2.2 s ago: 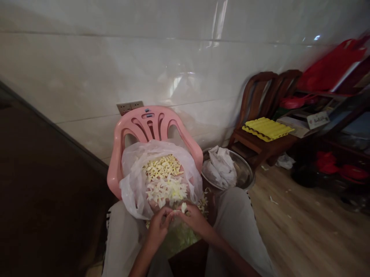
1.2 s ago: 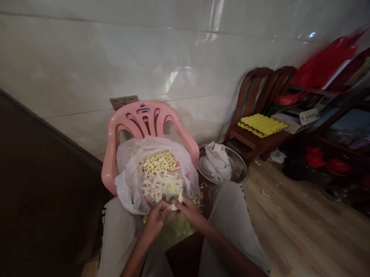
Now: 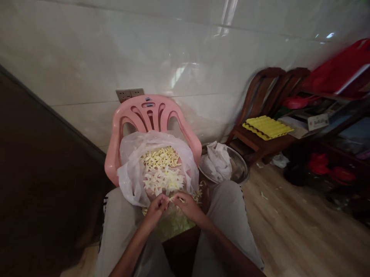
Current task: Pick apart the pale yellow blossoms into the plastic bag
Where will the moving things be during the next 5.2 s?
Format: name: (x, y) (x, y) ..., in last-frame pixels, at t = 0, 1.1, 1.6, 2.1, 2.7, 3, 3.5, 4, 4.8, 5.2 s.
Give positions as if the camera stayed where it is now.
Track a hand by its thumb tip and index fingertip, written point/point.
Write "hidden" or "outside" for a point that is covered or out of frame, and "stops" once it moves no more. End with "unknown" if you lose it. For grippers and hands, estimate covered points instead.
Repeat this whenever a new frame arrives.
left hand: (170, 198)/(167, 206) (171, 197)/(169, 208) (171, 200)/(172, 207) (167, 196)/(168, 202) (167, 193)/(170, 197) (170, 196)/(168, 203) (170, 196)/(166, 206) (172, 202)/(173, 205) (173, 205)/(176, 202) (172, 199)/(171, 200)
right hand: (172, 198)/(172, 204) (175, 192)/(172, 203) (175, 198)/(171, 205) (180, 191)/(179, 197) (178, 191)/(179, 195) (174, 197)/(172, 194) (173, 198)/(170, 201) (172, 195)/(174, 203) (174, 199)/(178, 206) (174, 193)/(179, 205)

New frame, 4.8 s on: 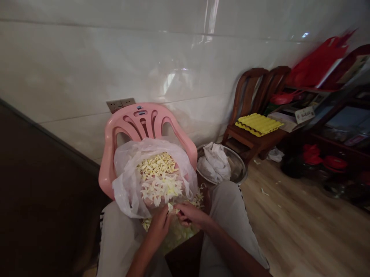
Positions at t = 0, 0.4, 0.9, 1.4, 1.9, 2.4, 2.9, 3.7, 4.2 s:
pale yellow blossom: (172, 209) (169, 206) (168, 207) (171, 209) (165, 204) (161, 205) (162, 206) (168, 210) (163, 203)
left hand: (173, 213)/(176, 210) (171, 207)/(171, 208) (172, 206)/(170, 211) (172, 206)/(169, 217) (167, 203)/(164, 213) (166, 203)/(166, 206) (167, 204)/(165, 212) (173, 209)/(171, 212) (166, 202)/(166, 205)
right hand: (173, 207)/(178, 214) (173, 201)/(179, 213) (173, 202)/(176, 211) (175, 197)/(180, 207) (173, 202)/(172, 202) (169, 210)/(169, 216) (169, 212)/(166, 217) (173, 203)/(176, 216) (168, 209)/(166, 216)

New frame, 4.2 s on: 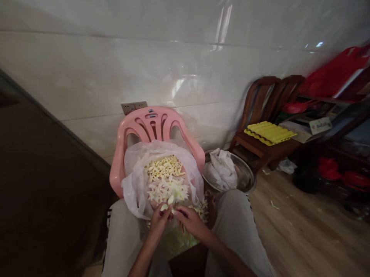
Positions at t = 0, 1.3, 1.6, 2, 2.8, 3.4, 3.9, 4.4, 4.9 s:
left hand: (173, 204)/(172, 208) (174, 207)/(176, 214) (174, 207)/(176, 213) (175, 207)/(176, 216) (175, 206)/(176, 216) (175, 207)/(176, 215) (175, 208)/(175, 217) (174, 209)/(175, 215) (174, 208)/(177, 213)
right hand: (174, 212)/(173, 219) (176, 209)/(177, 215) (176, 209)/(179, 215) (176, 210)/(178, 214) (176, 207)/(178, 214) (176, 207)/(178, 214) (175, 210)/(178, 217) stops

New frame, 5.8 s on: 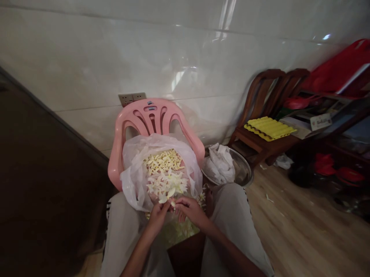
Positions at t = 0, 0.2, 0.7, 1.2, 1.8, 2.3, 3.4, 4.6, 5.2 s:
pale yellow blossom: (169, 200) (170, 200) (172, 200) (173, 202) (174, 202) (172, 199) (170, 200) (171, 200) (176, 206)
left hand: (172, 199)/(175, 205) (172, 199)/(175, 207) (174, 201)/(175, 207) (175, 201)/(174, 210) (174, 200)/(174, 209) (175, 201)/(176, 202) (170, 203)/(168, 208) (170, 204)/(167, 209) (176, 209)/(179, 203)
right hand: (175, 205)/(174, 209) (175, 203)/(175, 209) (175, 203)/(176, 210) (176, 203)/(176, 212) (175, 202)/(175, 212) (175, 204)/(172, 201) (177, 202)/(173, 199) (177, 203)/(173, 199) (176, 201)/(176, 200)

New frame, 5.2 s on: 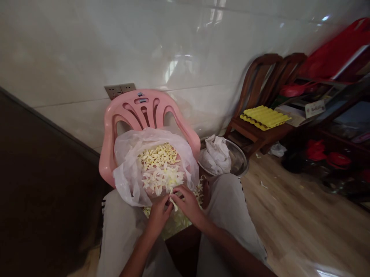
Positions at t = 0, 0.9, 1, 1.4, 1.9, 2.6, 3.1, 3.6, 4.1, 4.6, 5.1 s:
left hand: (172, 202)/(176, 196) (173, 196)/(175, 203) (173, 196)/(175, 203) (172, 197)/(175, 204) (168, 196)/(170, 199) (173, 196)/(172, 201) (173, 197)/(174, 200) (173, 198)/(175, 199) (171, 198)/(174, 200) (171, 198)/(175, 197) (170, 198)/(173, 196)

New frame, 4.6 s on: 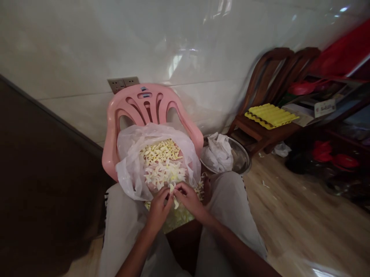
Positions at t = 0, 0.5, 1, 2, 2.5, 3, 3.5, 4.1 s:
left hand: (172, 194)/(177, 193) (171, 194)/(174, 191) (168, 190)/(169, 196) (164, 189)/(164, 196) (173, 193)/(174, 197) (168, 188)/(165, 195) (174, 195)/(170, 202) (176, 192)/(179, 198)
right hand: (175, 190)/(175, 192) (174, 193)/(172, 195) (175, 192)/(174, 194) (186, 186)/(188, 187) (175, 192)/(176, 195) (184, 191)/(186, 194) (173, 192)/(173, 195) (173, 189)/(175, 193)

